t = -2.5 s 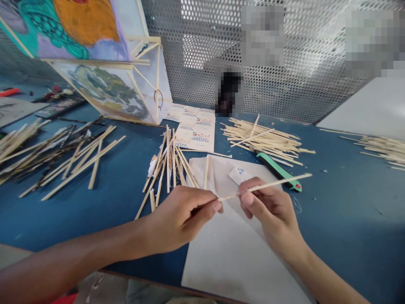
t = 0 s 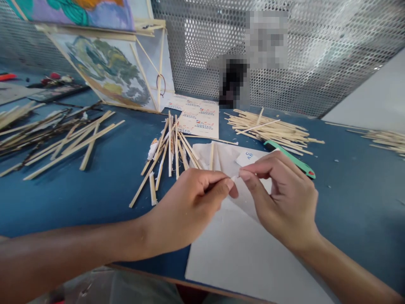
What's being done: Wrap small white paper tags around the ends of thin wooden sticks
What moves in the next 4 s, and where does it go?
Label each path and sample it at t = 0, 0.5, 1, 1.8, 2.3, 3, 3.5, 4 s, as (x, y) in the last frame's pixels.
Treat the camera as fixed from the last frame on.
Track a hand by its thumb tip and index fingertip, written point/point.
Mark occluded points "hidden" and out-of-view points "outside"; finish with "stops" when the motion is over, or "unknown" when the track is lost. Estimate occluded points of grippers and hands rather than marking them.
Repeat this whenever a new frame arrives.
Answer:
thin stick wrapped in white paper: (237, 177) (250, 141) (277, 175) (247, 153) (227, 126) (232, 133) (239, 129) (240, 130)
green and black utility knife: (291, 158) (291, 158) (291, 158) (291, 158) (303, 143) (254, 163) (259, 169) (296, 139)
left hand: (235, 181)/(236, 202) (224, 165)/(226, 185) (237, 188)/(236, 213) (226, 173)/(230, 194) (216, 157)/(214, 176) (221, 165)/(215, 180) (220, 166)/(209, 178) (220, 164)/(211, 180)

